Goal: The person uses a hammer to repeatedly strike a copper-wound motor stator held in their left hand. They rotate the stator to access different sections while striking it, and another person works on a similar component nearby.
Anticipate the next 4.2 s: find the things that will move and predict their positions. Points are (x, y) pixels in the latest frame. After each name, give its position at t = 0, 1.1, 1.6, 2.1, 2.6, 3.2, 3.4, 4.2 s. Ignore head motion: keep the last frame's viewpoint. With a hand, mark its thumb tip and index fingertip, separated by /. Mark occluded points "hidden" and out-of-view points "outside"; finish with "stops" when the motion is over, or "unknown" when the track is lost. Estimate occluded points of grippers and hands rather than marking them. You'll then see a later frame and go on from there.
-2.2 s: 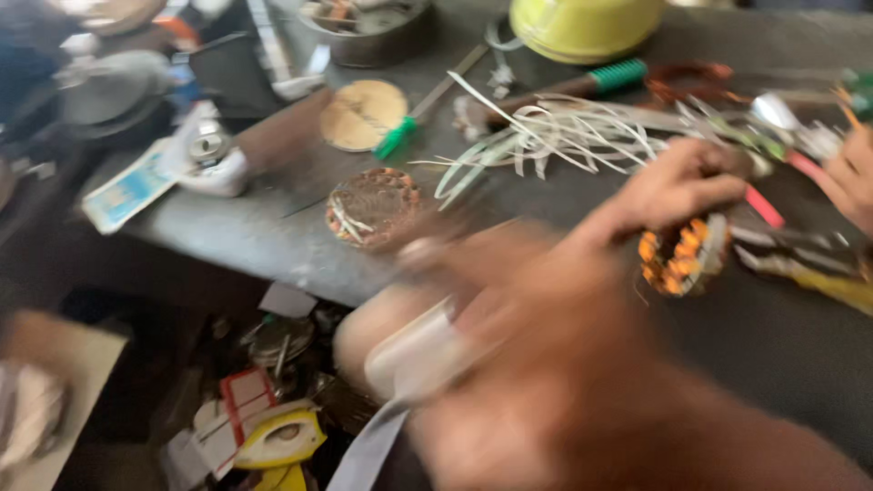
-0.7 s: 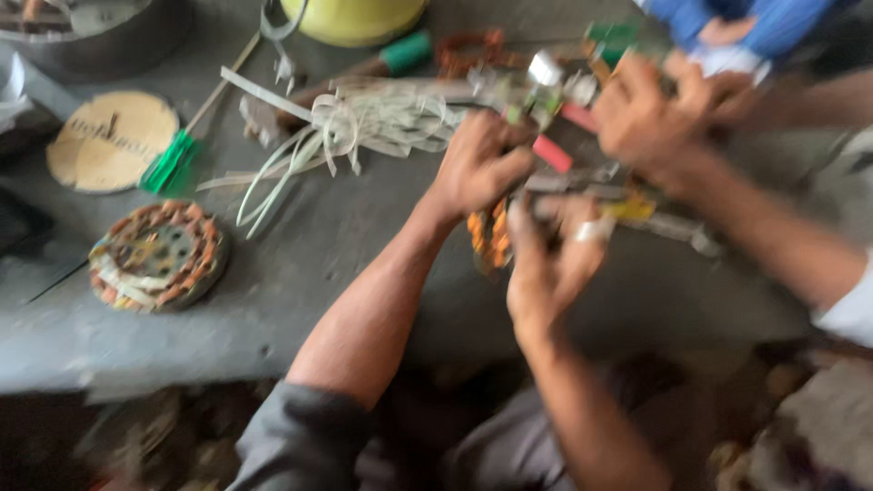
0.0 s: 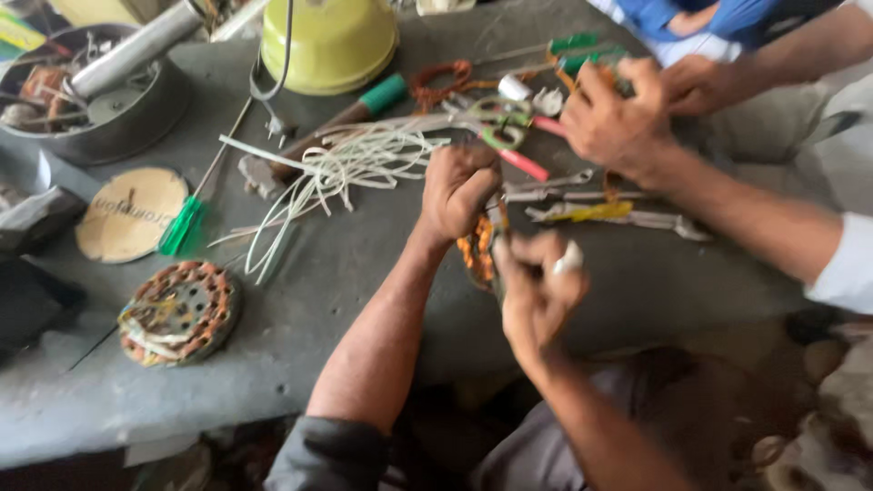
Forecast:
stator with bright orange copper windings: (482, 245) (481, 240) (483, 247) (468, 245) (461, 246) (468, 243) (465, 236) (472, 233)

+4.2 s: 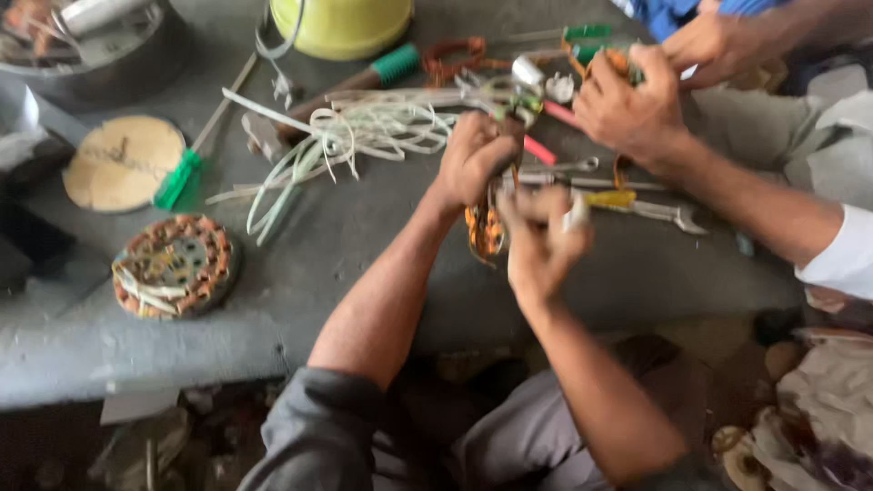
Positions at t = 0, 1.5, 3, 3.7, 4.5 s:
left hand: (515, 161)/(509, 163) (511, 158)/(497, 172) (505, 167)/(491, 178) (503, 163)/(498, 174) (498, 160)/(491, 171)
right hand: (510, 206)/(528, 221) (510, 224)/(523, 228) (502, 221)/(513, 226) (508, 222)/(519, 232) (500, 222)/(515, 228)

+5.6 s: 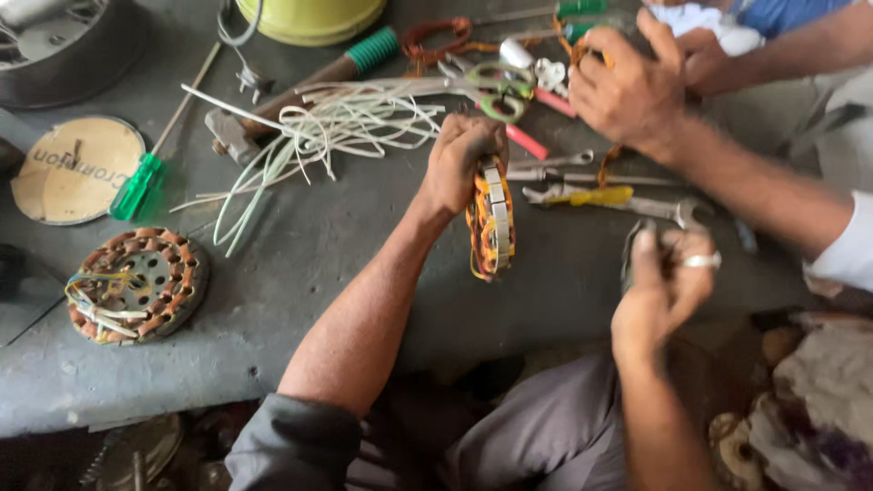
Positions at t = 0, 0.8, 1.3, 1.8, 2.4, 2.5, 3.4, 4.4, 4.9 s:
stator with bright orange copper windings: (490, 218) (501, 216) (504, 216) (496, 207) (476, 227) (479, 239) (484, 231) (486, 207) (477, 215)
small folded piece of dark sandpaper: (633, 254) (617, 266) (601, 278) (612, 290) (588, 248) (598, 244) (525, 302) (607, 257) (589, 260)
left hand: (491, 134)/(492, 164) (512, 157)/(497, 175) (521, 164)/(501, 174) (509, 157)/(497, 168) (504, 125)/(569, 132) (494, 110)/(561, 101) (491, 113)/(555, 64) (503, 159)/(483, 158) (491, 144)/(483, 161)
right hand: (641, 241)/(651, 255) (620, 252)/(637, 262) (607, 260)/(628, 264) (613, 269)/(631, 269) (613, 237)/(623, 245) (629, 239)/(642, 231) (527, 293)/(538, 286) (627, 241)/(630, 237) (609, 234)/(616, 237)

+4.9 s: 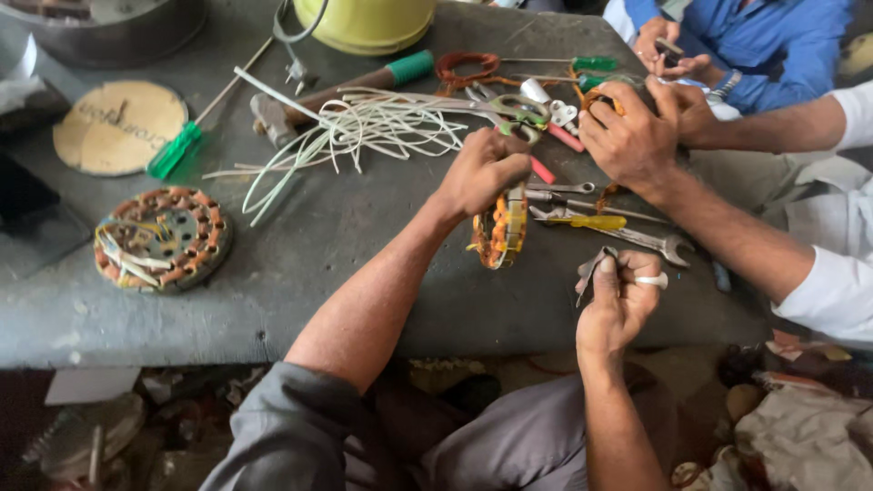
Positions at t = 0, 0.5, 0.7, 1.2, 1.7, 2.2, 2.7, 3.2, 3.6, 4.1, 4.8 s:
stator with bright orange copper windings: (501, 221) (502, 220) (504, 223) (510, 224) (497, 227) (506, 225) (515, 230) (505, 233) (498, 228) (509, 235) (505, 240)
small folded piece of dark sandpaper: (591, 276) (581, 268) (582, 272) (580, 274) (573, 275) (565, 276) (560, 274) (523, 273) (515, 236) (534, 219) (529, 243)
left hand: (523, 162)/(513, 176) (530, 161)/(509, 179) (530, 168)/(519, 189) (538, 167)/(525, 185) (526, 165)/(525, 191) (547, 178)/(534, 180) (544, 182)/(536, 196) (528, 178)/(514, 193) (519, 170)/(504, 189) (534, 177)/(522, 185) (532, 178)/(516, 185)
right hand: (611, 254)/(617, 258) (592, 254)/(598, 239) (593, 260)/(594, 258) (583, 268)/(582, 263) (632, 146)/(597, 151) (579, 258)/(583, 248) (573, 261)/(578, 251) (523, 261)/(540, 255) (517, 242)/(522, 210) (534, 236)/(533, 233) (529, 239)/(530, 225)

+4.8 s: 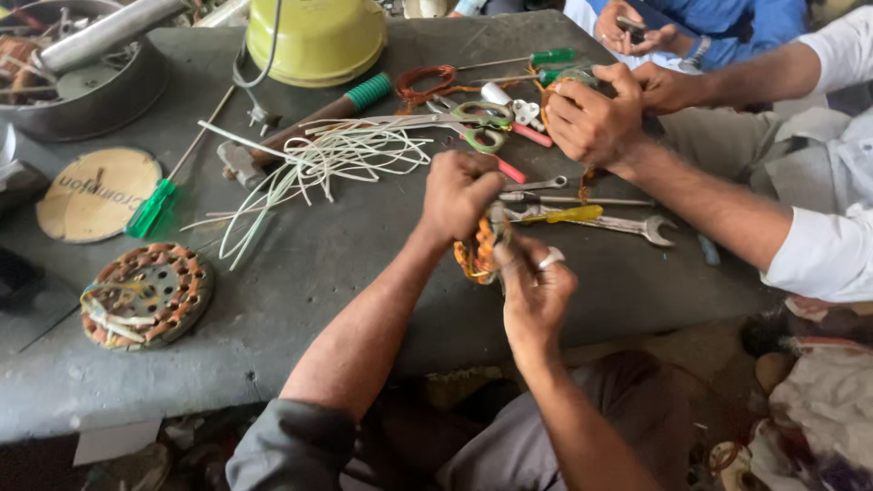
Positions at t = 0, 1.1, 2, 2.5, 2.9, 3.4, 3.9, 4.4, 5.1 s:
stator with bright orange copper windings: (480, 243) (493, 242) (485, 243) (483, 244) (495, 249) (488, 253) (493, 247) (491, 250) (501, 251)
small folded piece of dark sandpaper: (502, 243) (516, 238) (507, 210) (513, 211) (526, 230) (522, 232) (524, 219) (520, 213) (529, 213)
left hand: (495, 176)/(483, 186) (501, 170)/(490, 175) (502, 179)/(498, 181) (506, 181)/(491, 189) (513, 181)/(506, 179) (512, 183)/(498, 186) (515, 182)/(510, 181) (518, 189)/(515, 182) (513, 188)/(508, 183)
right hand: (501, 238)/(501, 224) (507, 234)/(503, 223) (520, 226)/(513, 237) (524, 229)/(516, 230) (525, 235)/(520, 227) (522, 233)/(518, 220) (525, 235)/(515, 231) (530, 225)/(525, 232) (525, 222)/(519, 239)

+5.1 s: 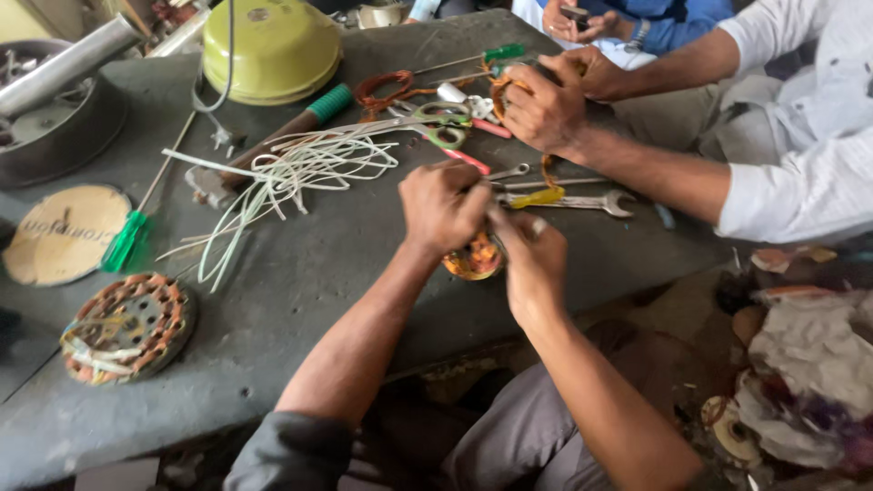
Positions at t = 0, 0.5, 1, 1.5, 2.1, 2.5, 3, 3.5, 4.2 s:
stator with bright orange copper windings: (473, 247) (471, 252) (469, 254) (459, 251) (469, 253) (462, 251) (464, 246) (467, 254) (440, 245)
small folded piece of dark sandpaper: (495, 209) (493, 251) (487, 248) (477, 224) (487, 257) (477, 227) (484, 227) (481, 260) (450, 258)
left hand: (477, 186)/(472, 182) (474, 190)/(469, 185) (473, 188)/(469, 186) (469, 191)/(463, 192) (476, 191)/(473, 186) (471, 194)/(466, 195) (472, 193)/(464, 195) (468, 193)/(459, 196) (443, 184)/(439, 199)
right hand: (492, 217)/(489, 234) (484, 232)/(487, 227) (481, 236)/(485, 237) (477, 234)/(479, 248) (483, 240)/(484, 239) (484, 235)/(492, 256) (479, 231)/(485, 246) (474, 245)/(482, 245) (457, 254)/(464, 249)

